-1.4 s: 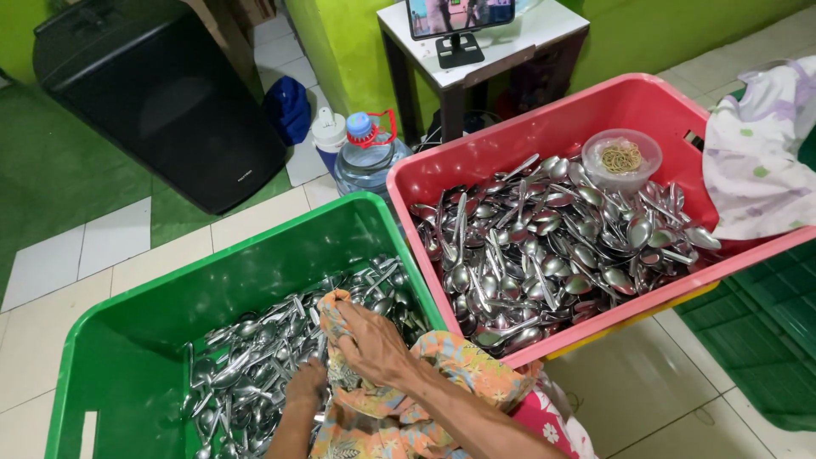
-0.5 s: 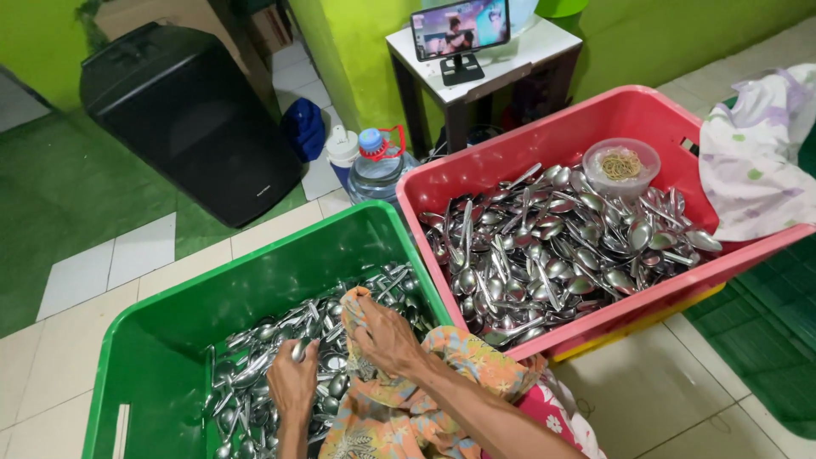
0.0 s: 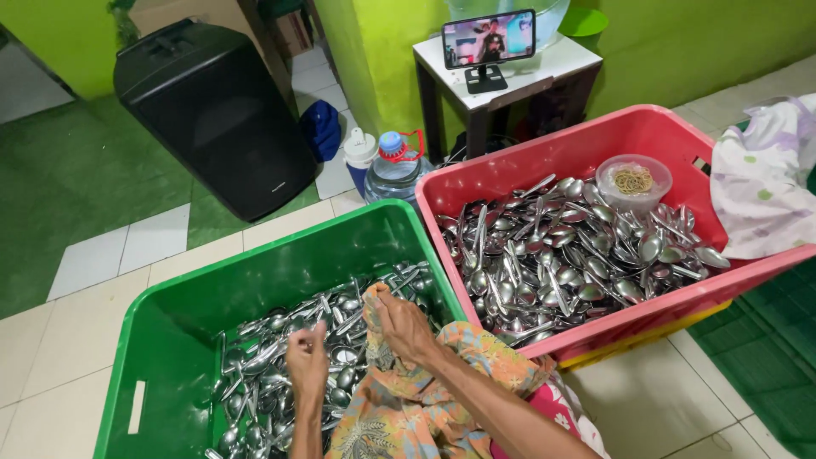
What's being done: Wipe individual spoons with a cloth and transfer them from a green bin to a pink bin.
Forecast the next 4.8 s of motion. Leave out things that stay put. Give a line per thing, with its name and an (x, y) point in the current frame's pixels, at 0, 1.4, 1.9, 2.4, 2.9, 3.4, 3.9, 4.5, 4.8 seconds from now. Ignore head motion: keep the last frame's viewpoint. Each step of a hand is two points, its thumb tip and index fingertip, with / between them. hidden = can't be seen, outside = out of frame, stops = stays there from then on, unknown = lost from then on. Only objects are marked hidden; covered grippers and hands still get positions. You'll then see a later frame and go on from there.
orange floral cloth: (414, 389) (403, 399) (407, 399) (411, 387) (408, 401) (411, 406) (410, 407) (423, 389) (428, 392)
metal spoon: (307, 342) (358, 324) (356, 324) (389, 305) (357, 322) (317, 355) (321, 362) (204, 387) (317, 310)
left hand: (321, 326)/(319, 338) (355, 344)/(361, 343) (356, 342)/(357, 347) (374, 384)/(385, 395) (318, 332)/(329, 314) (299, 344)/(312, 331) (296, 348)/(301, 338) (225, 391)/(216, 382) (301, 299)/(305, 290)
right hand: (379, 304)/(374, 304) (371, 314)/(355, 314) (351, 333)/(350, 316) (385, 284)/(381, 300) (358, 329)/(376, 337) (340, 373)/(344, 380) (352, 351)/(350, 336) (360, 393)/(367, 391) (362, 398)/(365, 396)

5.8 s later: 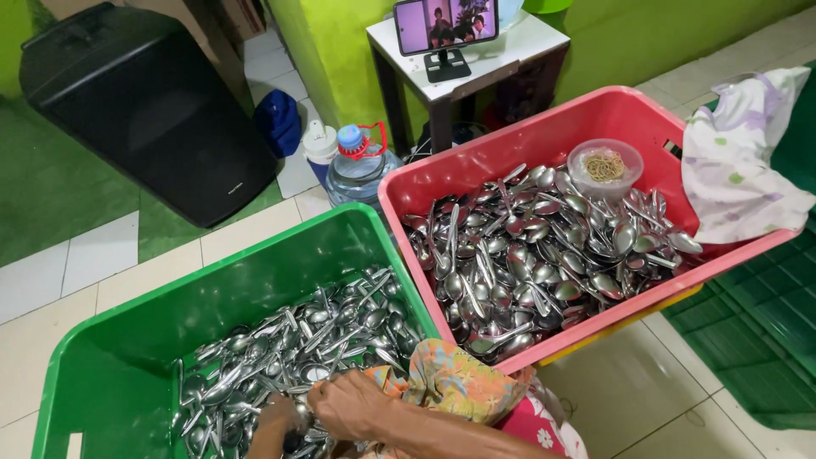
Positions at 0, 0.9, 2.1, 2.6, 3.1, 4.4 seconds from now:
orange floral cloth: (427, 393) (378, 434) (377, 431) (378, 428) (387, 421) (395, 405)
metal spoon: (296, 413) (285, 353) (320, 358) (304, 354) (331, 340) (280, 407)
left hand: (300, 430)/(282, 410) (284, 376)/(298, 371) (315, 375)/(324, 404) (308, 376)/(311, 357) (354, 398)/(351, 425) (250, 383)/(268, 374)
right hand: (327, 405)/(324, 396) (320, 351)/(332, 340) (329, 314)/(310, 325) (306, 370)/(295, 354) (325, 331)/(317, 332) (307, 413)/(301, 409)

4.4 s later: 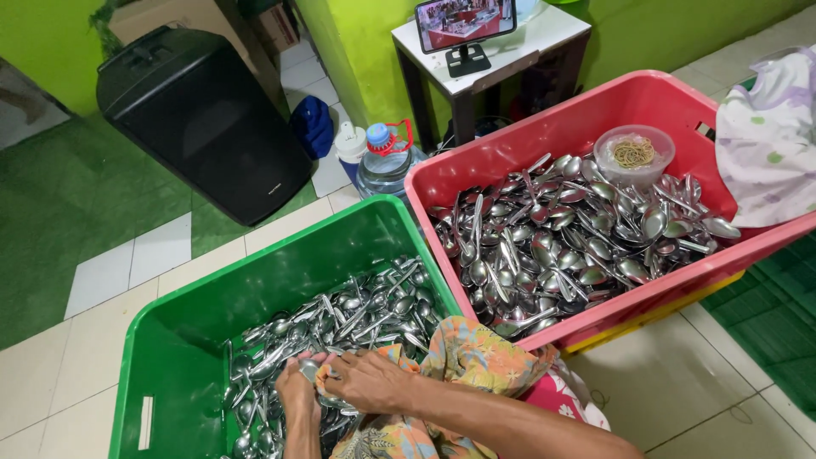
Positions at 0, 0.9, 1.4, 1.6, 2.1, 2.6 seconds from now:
orange floral cloth: (427, 382) (406, 415) (413, 407) (413, 415) (421, 409) (418, 406)
metal spoon: (321, 381) (335, 353) (350, 339) (336, 347) (343, 350) (327, 346)
left hand: (293, 360)/(309, 353) (320, 372)/(324, 364) (349, 362)/(355, 347) (328, 372)/(342, 365) (341, 370)/(350, 360) (330, 363)/(342, 351)
right hand: (345, 386)/(340, 382) (361, 314)/(352, 307) (351, 322)/(354, 330) (351, 321)/(354, 325) (347, 318)/(362, 322) (343, 355)/(354, 363)

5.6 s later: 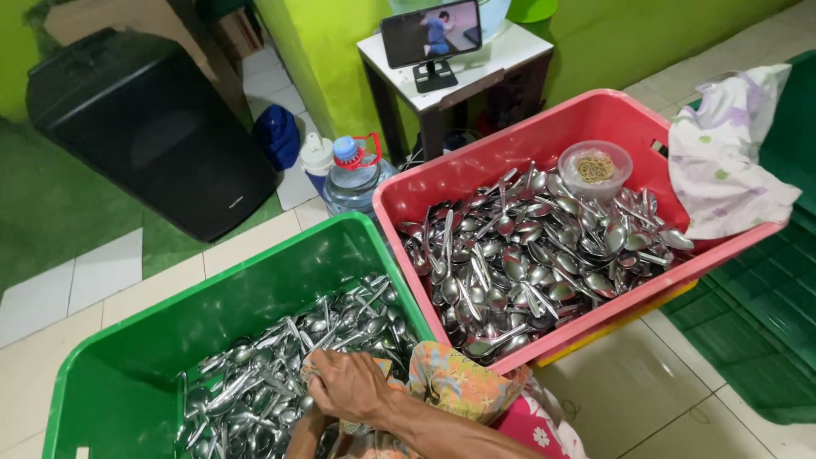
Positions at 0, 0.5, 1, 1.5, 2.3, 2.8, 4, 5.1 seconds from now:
orange floral cloth: (427, 389) (416, 401) (395, 423) (387, 435) (392, 424) (389, 417) (396, 412) (401, 415)
metal spoon: hidden (262, 381) (288, 360) (324, 343) (336, 368) (338, 344) (359, 321) (372, 324)
right hand: (318, 373)/(324, 371) (334, 366)/(336, 362) (341, 346)/(343, 335) (338, 354)/(321, 343) (345, 323)/(340, 315) (347, 307)/(334, 332) (355, 306)/(359, 327) (376, 294)/(366, 312)

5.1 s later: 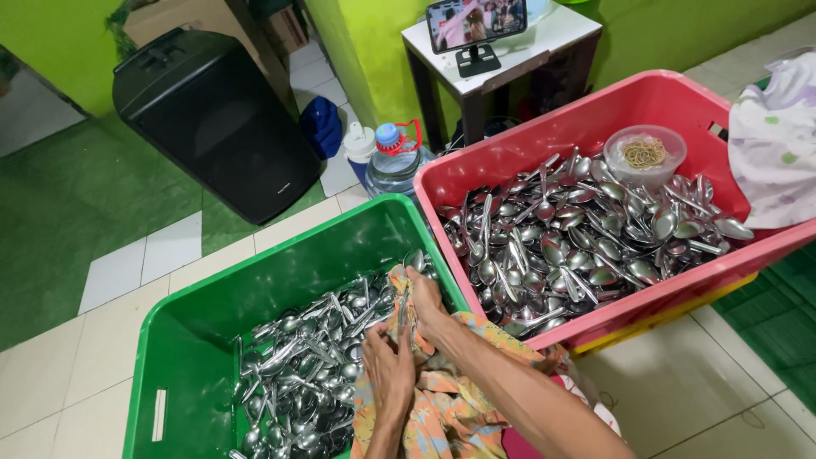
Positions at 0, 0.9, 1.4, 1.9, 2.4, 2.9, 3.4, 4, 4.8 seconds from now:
orange floral cloth: (431, 382) (434, 380) (426, 382) (424, 383) (426, 397) (431, 397) (430, 396) (426, 396) (421, 403)
metal spoon: (407, 296) (408, 290) (401, 285) (397, 286) (365, 363) (333, 362) (337, 352) (315, 357) (315, 346)
left hand: (405, 327)/(388, 329) (400, 352)/(378, 339) (380, 367)/(392, 386) (378, 389)/(382, 367) (321, 325)/(342, 319) (310, 351)/(311, 342) (323, 328)/(333, 346) (294, 351)/(299, 362) (322, 376)/(338, 382)
right hand: (412, 269)/(401, 285) (412, 268)/(401, 280) (399, 270)/(392, 284) (392, 271)/(395, 288) (349, 362)/(353, 370) (351, 364)/(372, 357) (363, 367)/(368, 366) (348, 360)/(358, 370) (348, 344)/(326, 343)

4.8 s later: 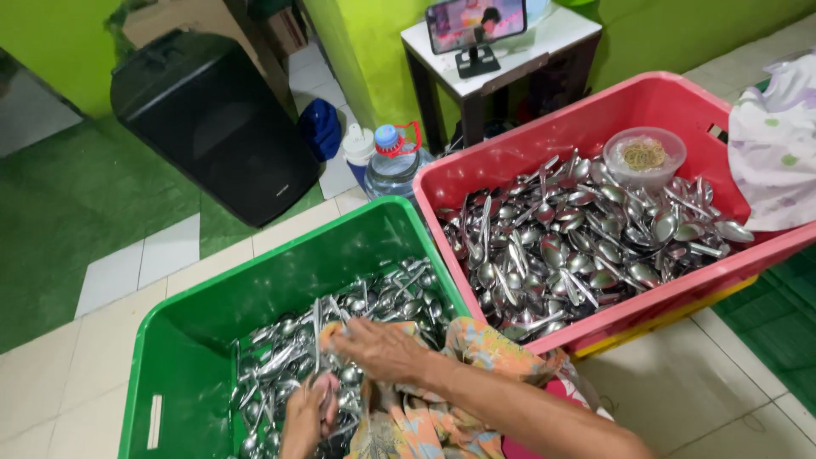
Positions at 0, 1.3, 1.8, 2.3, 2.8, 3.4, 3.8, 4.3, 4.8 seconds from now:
metal spoon: (318, 344) (342, 323) hidden hidden hidden hidden hidden hidden hidden
metal spoon: hidden hidden hidden (344, 364) (345, 347) (361, 342) (334, 357) (347, 340) (341, 348)
left hand: (324, 374)/(340, 380) (349, 355)/(371, 379) (338, 384)/(331, 369) (335, 381)/(353, 390) (342, 387)/(357, 393) (340, 362)/(354, 370) (317, 339)/(333, 330) (332, 335)/(359, 327) (311, 335)/(331, 340)
right hand: (350, 343)/(329, 341) (346, 343)/(346, 336) (361, 389)/(367, 383) (346, 343)/(355, 340) (363, 302)/(364, 302) (346, 331)/(351, 339) (340, 376)/(338, 368) (367, 360)/(347, 345) (372, 363)/(378, 363)

